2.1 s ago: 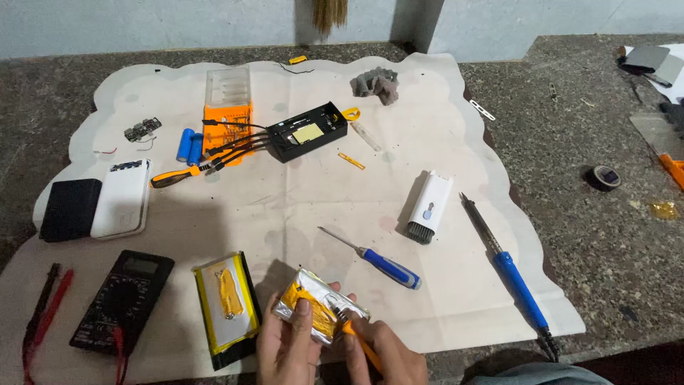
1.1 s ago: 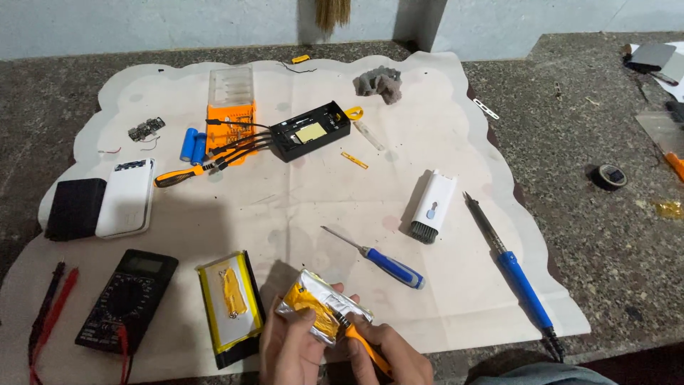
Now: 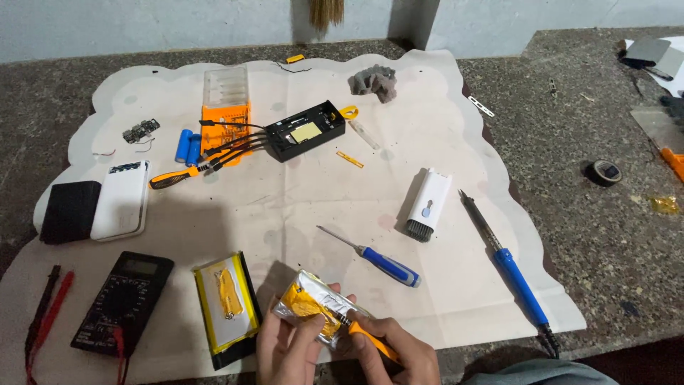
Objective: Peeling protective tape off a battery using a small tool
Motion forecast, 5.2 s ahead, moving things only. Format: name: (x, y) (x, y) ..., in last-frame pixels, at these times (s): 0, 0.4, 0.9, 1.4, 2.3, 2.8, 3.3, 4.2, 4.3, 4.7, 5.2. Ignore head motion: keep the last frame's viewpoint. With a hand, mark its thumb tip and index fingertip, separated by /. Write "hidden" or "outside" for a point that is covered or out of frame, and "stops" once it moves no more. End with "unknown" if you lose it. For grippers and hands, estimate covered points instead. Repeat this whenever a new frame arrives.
left hand: (322, 315)/(313, 283) (335, 317)/(322, 286) (333, 315)/(318, 285) (333, 314)/(316, 287) (328, 317)/(298, 285) (329, 314)/(314, 291) (331, 315)/(317, 291) (328, 316)/(313, 291) stops

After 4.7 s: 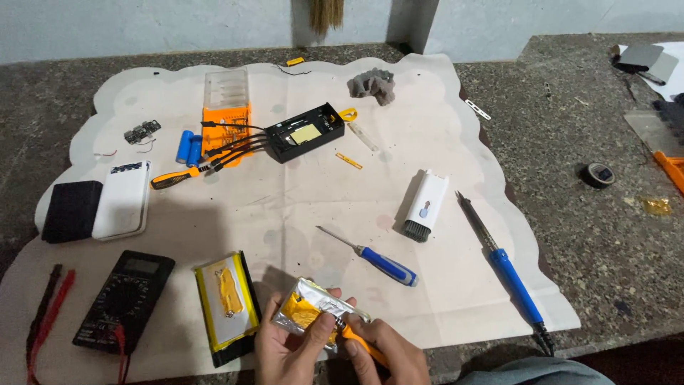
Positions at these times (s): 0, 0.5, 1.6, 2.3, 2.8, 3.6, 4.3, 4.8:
small orange precision screwdriver: (359, 341) (362, 339) (357, 342) (356, 342) (365, 339) (380, 350) (403, 331) (408, 329)
left hand: (329, 314)/(314, 295) (329, 316)/(313, 294) (312, 309)/(311, 286) (313, 312)/(306, 289) (309, 309)/(310, 289) (305, 303)/(309, 274) (328, 315)/(307, 268) (332, 326)/(306, 268)
right hand: (348, 339)/(348, 326) (350, 338)/(348, 324) (345, 339)/(343, 320) (347, 340)/(345, 319) (356, 336)/(355, 323) (362, 342)/(364, 343) (388, 322)/(390, 319) (393, 318)/(395, 313)

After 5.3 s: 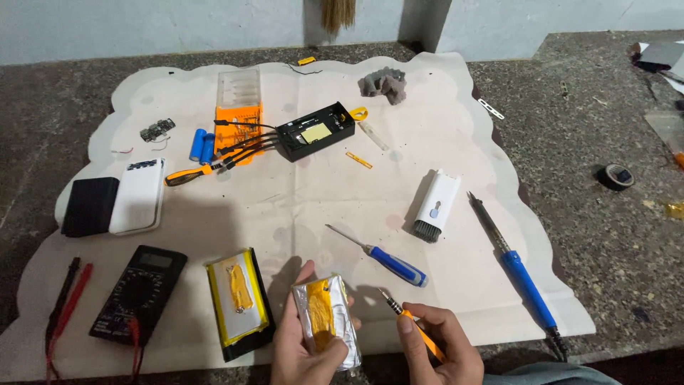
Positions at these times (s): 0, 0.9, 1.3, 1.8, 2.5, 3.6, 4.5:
silver pouch battery with amber tape: (326, 323) (331, 319) (332, 322) (333, 328) (331, 325) (328, 326) (337, 308)
small orange precision screwdriver: (418, 328) (386, 316) (389, 314) (389, 311) (391, 316) (382, 317) (383, 312)
left hand: (344, 334)/(314, 265) (349, 333)/(309, 265) (347, 346)/(321, 270) (352, 337)/(323, 272) (341, 346)/(323, 273) (343, 346)/(325, 276) (359, 340)/(306, 277)
right hand: (404, 317)/(405, 311) (355, 334)/(380, 290) (353, 325)/(379, 302) (354, 317)/(382, 300) (348, 322)/(381, 303) (345, 321)/(373, 304) (369, 318)/(371, 299)

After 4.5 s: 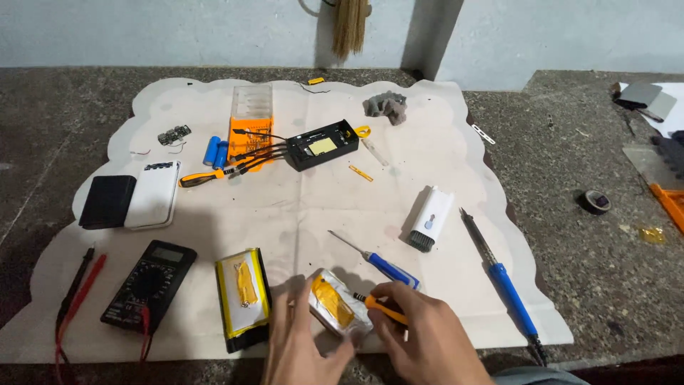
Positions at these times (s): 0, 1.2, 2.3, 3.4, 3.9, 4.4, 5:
small orange precision screwdriver: (382, 308) (368, 313) (364, 314) (364, 316) (367, 309) stops
left hand: (357, 337)/(310, 275) (362, 331)/(305, 276) (357, 337)/(306, 279) (351, 340)/(327, 286) (360, 346)/(313, 271) (362, 335)/(311, 272) (360, 343)/(306, 282)
right hand: (369, 313)/(370, 297) (357, 311)/(357, 307) (355, 314)/(354, 302) (356, 317)/(357, 309) (360, 310)/(361, 298) (357, 311)/(359, 299) (354, 311)/(355, 301)

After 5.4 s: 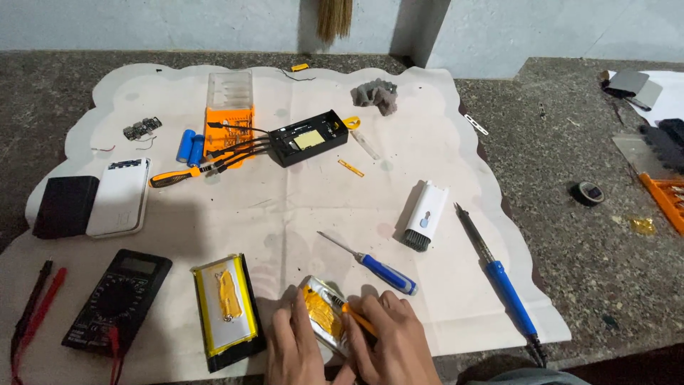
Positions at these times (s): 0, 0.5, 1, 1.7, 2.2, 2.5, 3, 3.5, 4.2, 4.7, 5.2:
small orange precision screwdriver: (356, 318) (356, 324) (362, 318) (369, 329) (368, 325) (361, 321) (355, 325) (355, 324) (357, 315) stops
left hand: (342, 352)/(298, 292) (290, 326)/(298, 290) (343, 339)/(299, 293) (294, 320)/(297, 289) (295, 324)/(300, 291) (346, 342)/(299, 294) (297, 320)/(297, 291) (294, 323)/(298, 291) (299, 328)/(297, 294) (295, 322)/(299, 292) (298, 322)/(301, 291)
right hand: (347, 318)/(350, 310) (346, 325)/(347, 316) (353, 322)/(354, 305) (359, 334)/(368, 322) (357, 327)/(360, 307) (352, 324)/(355, 312) (343, 326)/(350, 321) (344, 323)/(348, 313) (349, 319)/(352, 312) (344, 321)/(347, 309) (345, 320)/(352, 314)

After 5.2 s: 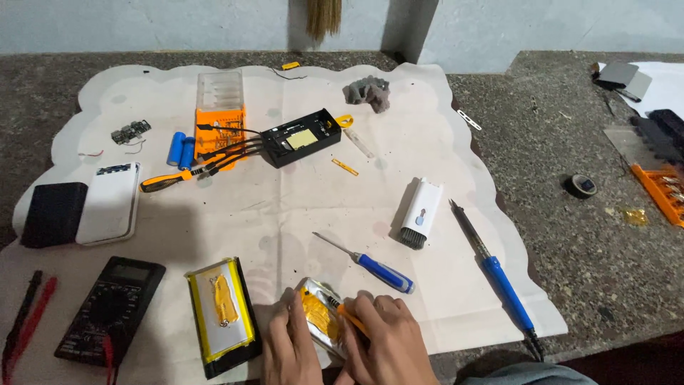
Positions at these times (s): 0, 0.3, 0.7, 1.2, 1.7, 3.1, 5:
silver pouch battery with amber tape: (321, 314) (319, 314) (320, 314) (319, 315) (320, 315) (317, 313) (331, 325)
small orange precision screwdriver: (351, 318) (352, 319) (349, 322) (348, 311) (345, 315) (337, 310) hidden
left hand: (294, 324)/(296, 292) (291, 325)/(296, 293) (288, 329)/(295, 292) (300, 333)/(295, 294) (292, 323)/(296, 291) (296, 318)/(297, 293) (342, 368)/(286, 295)
right hand: (341, 321)/(348, 314) (341, 324)/(346, 302) (339, 324)/(340, 317) (339, 318)/(345, 315) (336, 319)/(338, 317) (331, 312)/(334, 306) unknown

